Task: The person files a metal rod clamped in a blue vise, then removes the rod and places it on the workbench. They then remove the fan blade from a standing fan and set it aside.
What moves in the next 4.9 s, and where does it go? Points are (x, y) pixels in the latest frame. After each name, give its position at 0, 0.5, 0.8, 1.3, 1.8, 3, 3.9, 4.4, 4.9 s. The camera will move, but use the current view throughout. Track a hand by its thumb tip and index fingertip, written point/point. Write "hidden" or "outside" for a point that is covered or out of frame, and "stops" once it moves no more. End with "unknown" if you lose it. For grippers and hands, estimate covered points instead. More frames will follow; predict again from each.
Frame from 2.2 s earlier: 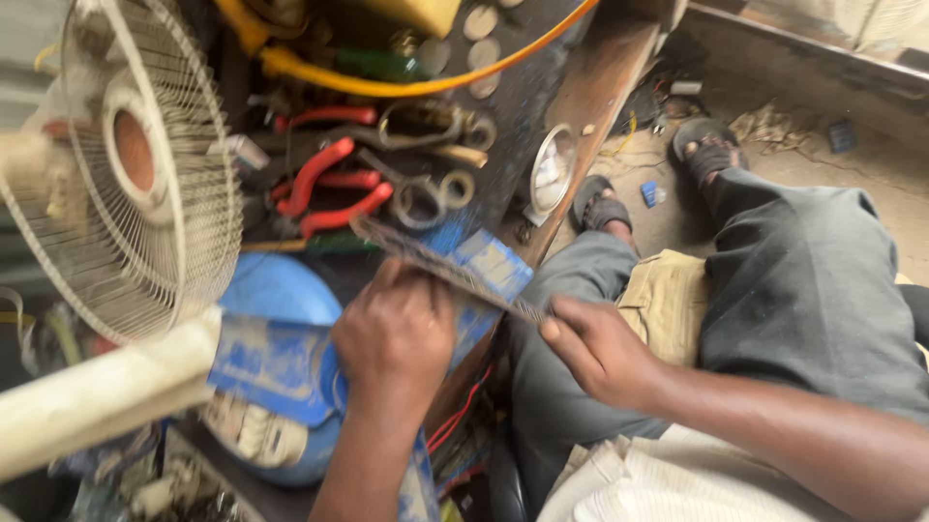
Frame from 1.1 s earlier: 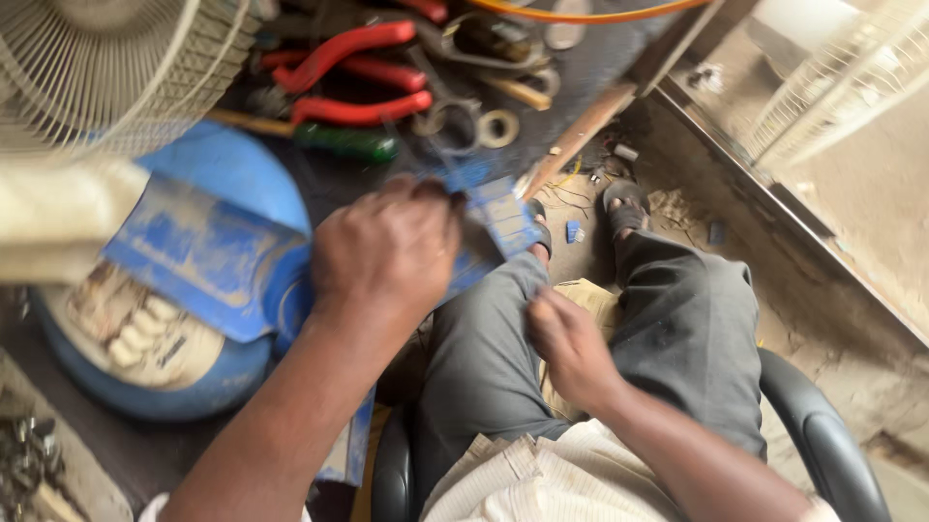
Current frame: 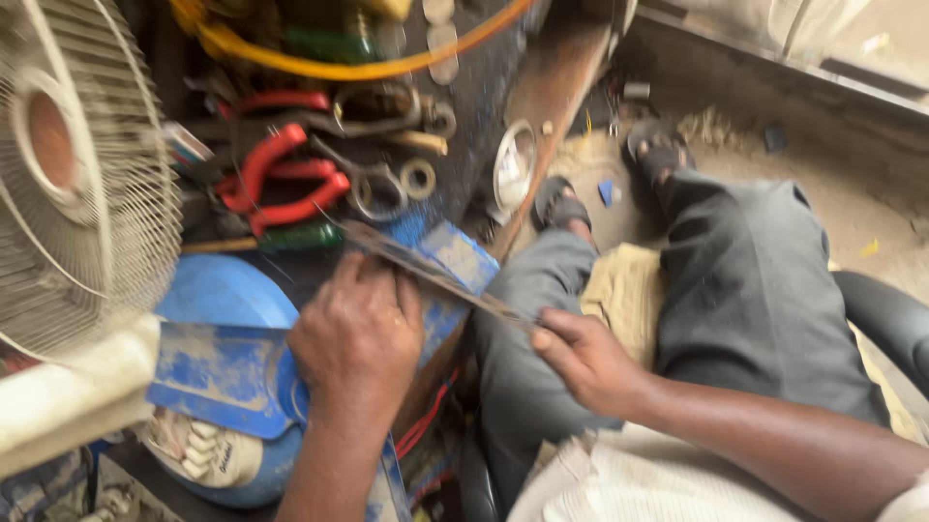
metal hacksaw blade: (443, 278) (478, 292) (388, 259) (373, 245) (396, 264) (377, 256) (483, 306) (463, 297) (413, 273)
right hand: (534, 336)/(547, 351) (560, 343)/(586, 361) (502, 319)/(525, 328) (490, 309)/(508, 325) (506, 320)/(528, 334) (497, 317)/(526, 331) (564, 354)/(583, 363) (548, 341)/(563, 357) (514, 326)/(535, 342)

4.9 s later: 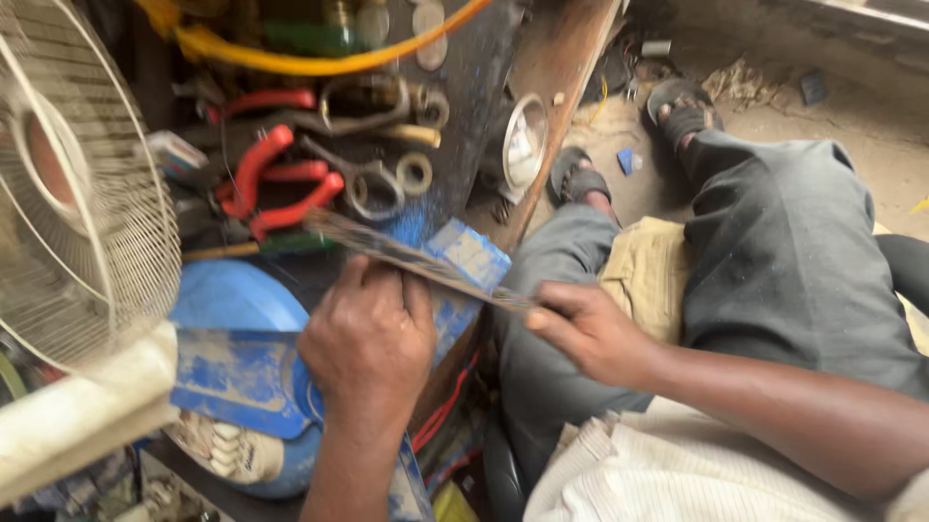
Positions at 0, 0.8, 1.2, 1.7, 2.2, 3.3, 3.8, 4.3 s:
metal hacksaw blade: (424, 265) (469, 286) (454, 281) (405, 274) (367, 264) (359, 250) (424, 277) (461, 298)
left hand: (412, 267)/(393, 277) (401, 273)/(381, 261) (413, 270)/(391, 274) (408, 277)/(394, 287) (413, 282)/(399, 291) (408, 273)/(392, 280) (408, 272)/(390, 279) (406, 278)/(384, 272)
right hand: (528, 317)/(549, 333) (555, 331)/(584, 340) (551, 331)/(571, 342) (513, 324)/(545, 332) (497, 310)/(501, 309) (502, 316)/(515, 324) (525, 322)/(545, 336) (547, 329)/(573, 340)

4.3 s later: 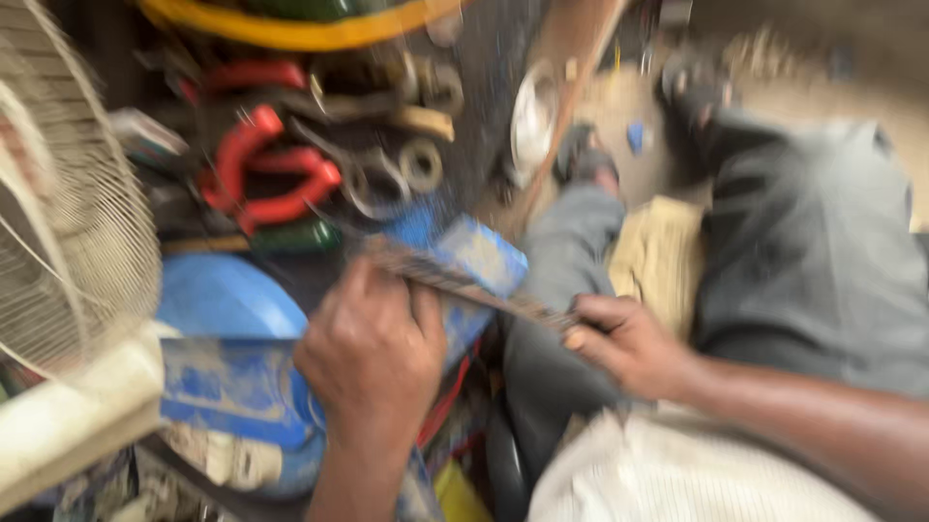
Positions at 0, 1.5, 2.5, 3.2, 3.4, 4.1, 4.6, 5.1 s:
metal hacksaw blade: (473, 293) (499, 317) (433, 305) (490, 293) (404, 297) (476, 301) (478, 290) (476, 284)
blue plastic fan blade: (330, 394) (341, 412) (339, 411) (321, 403) (335, 409) (329, 403) (324, 396) (317, 391)
left hand: (422, 276)/(399, 270) (431, 301)/(408, 312) (434, 288)/(413, 290) (422, 288)/(395, 303) (426, 289)/(406, 305) (421, 278)/(399, 296) (417, 274)/(395, 298) (417, 270)/(392, 292)
right hand: (564, 328)/(590, 340) (572, 325)/(586, 319) (543, 320)/(556, 311) (568, 323)/(580, 321) (521, 321)/(512, 307) (565, 323)/(583, 314) (568, 315)/(585, 308) (571, 313)/(583, 300)

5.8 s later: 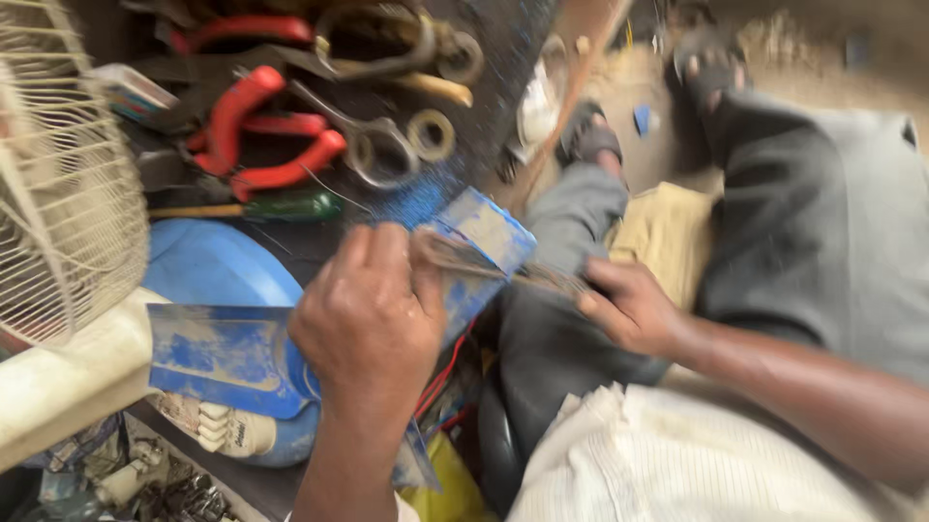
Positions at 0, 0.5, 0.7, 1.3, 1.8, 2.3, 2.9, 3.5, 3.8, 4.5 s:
metal hacksaw blade: (505, 271) (516, 278) (390, 247) (391, 256) (379, 237) (377, 239) (410, 225) (619, 237) (703, 241) (605, 238)
blue plastic fan blade: (319, 362) (322, 364) (327, 371) (322, 373) (322, 372) (325, 378) (317, 382) (329, 331) (327, 306) (329, 305)
left hand: (427, 257)/(399, 267) (432, 247)/(405, 272) (439, 256)/(414, 275) (436, 260)/(414, 263) (429, 254)/(405, 270) (426, 259)/(409, 271) (436, 255)/(417, 262) (422, 224)/(405, 237) (421, 220)/(402, 226) (421, 223)/(399, 228)
right hand: (572, 304)/(587, 303) (587, 305)/(601, 304) (529, 291)/(527, 278) (524, 285)/(532, 278) (521, 285)/(503, 272) (525, 294)/(511, 279) (539, 293)/(556, 297) (689, 381)/(679, 361) (685, 319)/(698, 293) (620, 308)/(608, 294)

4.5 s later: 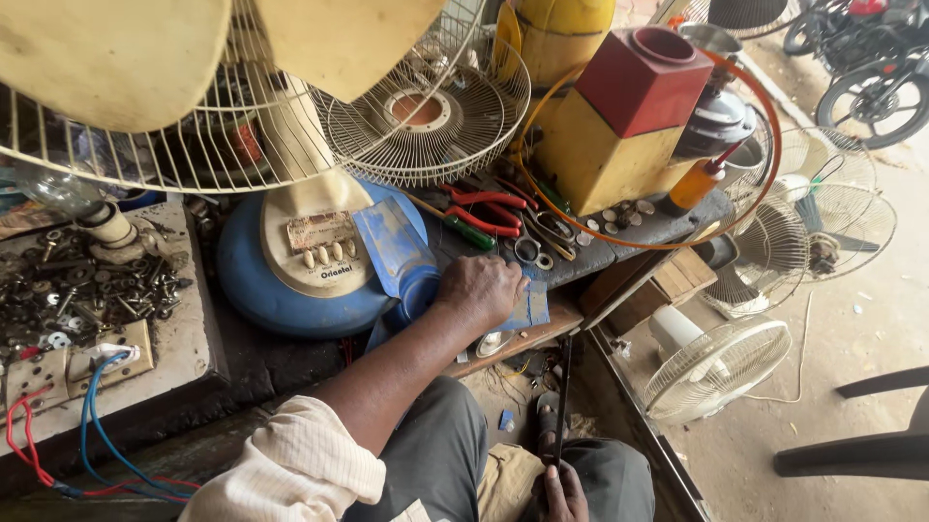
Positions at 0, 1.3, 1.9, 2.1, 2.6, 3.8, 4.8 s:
metal hacksaw blade: (562, 403) (555, 398) (570, 357) (556, 330) (552, 337) (558, 322) (545, 249)
left hand: (529, 282)/(504, 283) (533, 275)/(509, 273) (537, 273)/(513, 273) (535, 273)/(513, 271) (534, 268)/(513, 268) (536, 262)/(515, 259) (540, 262)/(519, 264)
right hand: (550, 462)/(543, 450) (555, 462)/(546, 447) (574, 442)/(593, 400) (563, 419)/(578, 373) (560, 429)/(574, 379) (568, 411)/(576, 359) (566, 343)/(569, 289)

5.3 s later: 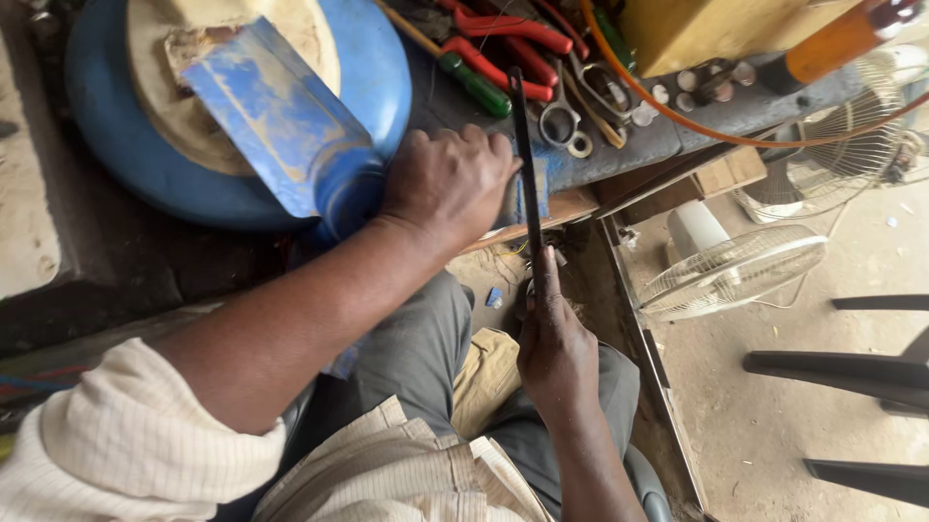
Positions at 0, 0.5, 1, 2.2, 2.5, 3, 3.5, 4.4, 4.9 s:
metal hacksaw blade: (530, 181) (528, 190) (535, 215) (544, 219) (540, 174) (536, 168) (534, 174) (536, 209) (542, 230)
right hand: (531, 311)/(556, 253) (532, 316)/(553, 257) (528, 336)/(555, 283) (550, 343)/(566, 283) (543, 298)/(565, 230) (535, 285)/(559, 220) (535, 285)/(559, 220) (543, 329)/(562, 273) (552, 351)/(568, 288)

